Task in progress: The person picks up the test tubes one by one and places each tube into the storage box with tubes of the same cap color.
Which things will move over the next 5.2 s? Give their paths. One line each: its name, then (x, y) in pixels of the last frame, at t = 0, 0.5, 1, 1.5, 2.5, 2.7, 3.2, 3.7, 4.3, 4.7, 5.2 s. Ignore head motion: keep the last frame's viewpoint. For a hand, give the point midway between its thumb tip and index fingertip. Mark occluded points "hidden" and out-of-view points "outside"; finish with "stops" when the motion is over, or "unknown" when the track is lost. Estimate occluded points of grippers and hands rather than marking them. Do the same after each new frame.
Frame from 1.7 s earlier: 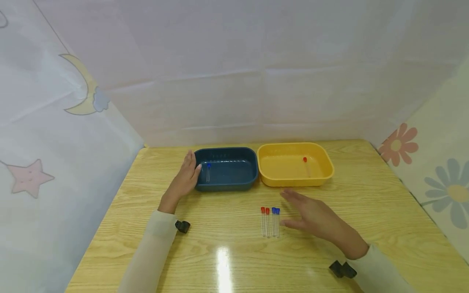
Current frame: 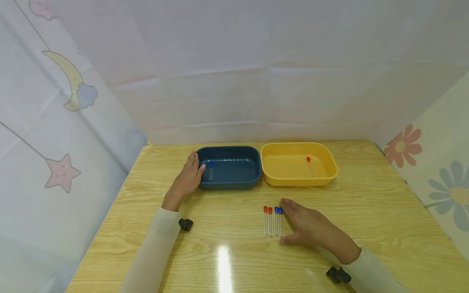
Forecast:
blue-capped test tube: (281, 221) (281, 221) (281, 221) (281, 221) (281, 220) (280, 218) (277, 216) (274, 213) (272, 209) (270, 206) (270, 203)
right hand: (286, 222) (285, 223) (285, 224) (284, 223) (285, 219) (284, 219) (281, 217) (278, 214) (276, 208) (274, 205) (273, 202)

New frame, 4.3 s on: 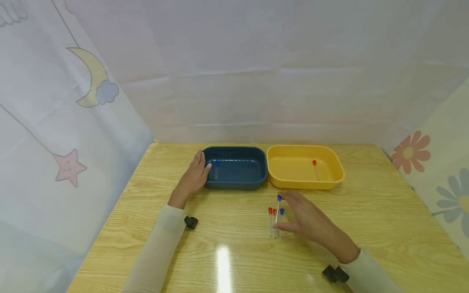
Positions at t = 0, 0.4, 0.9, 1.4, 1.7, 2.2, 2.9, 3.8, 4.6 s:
blue-capped test tube: (278, 210) (276, 207) (275, 204) (273, 200) (271, 198) (270, 197) (264, 193) (259, 190) (257, 186)
right hand: (281, 209) (279, 207) (278, 203) (276, 200) (274, 198) (274, 199) (268, 194) (262, 190) (260, 187)

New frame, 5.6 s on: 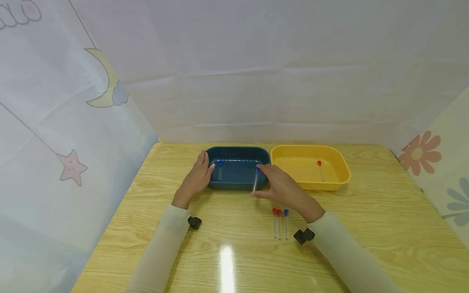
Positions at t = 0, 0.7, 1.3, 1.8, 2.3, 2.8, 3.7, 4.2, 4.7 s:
blue-capped test tube: (256, 180) (251, 176) (250, 171) (248, 167) (248, 167) (247, 167) (246, 167) stops
right hand: (259, 181) (255, 177) (253, 172) (252, 169) (251, 167) (250, 167) (249, 167) stops

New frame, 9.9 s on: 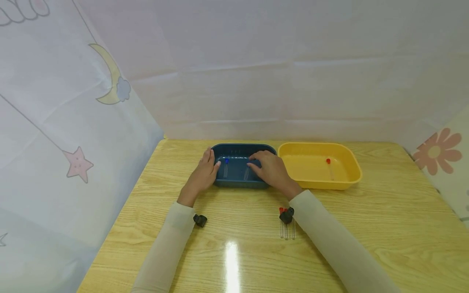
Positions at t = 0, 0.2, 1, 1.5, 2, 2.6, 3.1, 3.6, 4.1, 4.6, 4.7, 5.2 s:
right hand: (254, 164) (254, 165) (252, 170) (254, 174) (255, 178) (256, 182) (258, 187) (261, 190) (265, 193) (270, 197) (271, 198) (275, 202)

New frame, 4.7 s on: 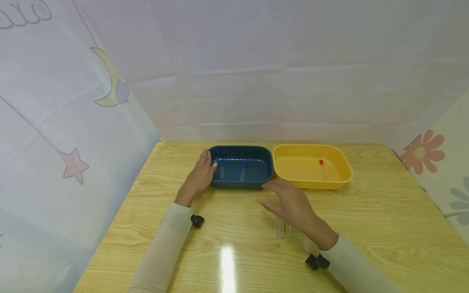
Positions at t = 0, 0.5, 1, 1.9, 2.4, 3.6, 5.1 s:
blue-capped test tube: (289, 228) (289, 228) (289, 228) (289, 228) (289, 228) (289, 228) (284, 216)
right hand: (266, 196) (271, 200) (278, 207) (290, 218) (295, 222) (293, 223) (291, 216)

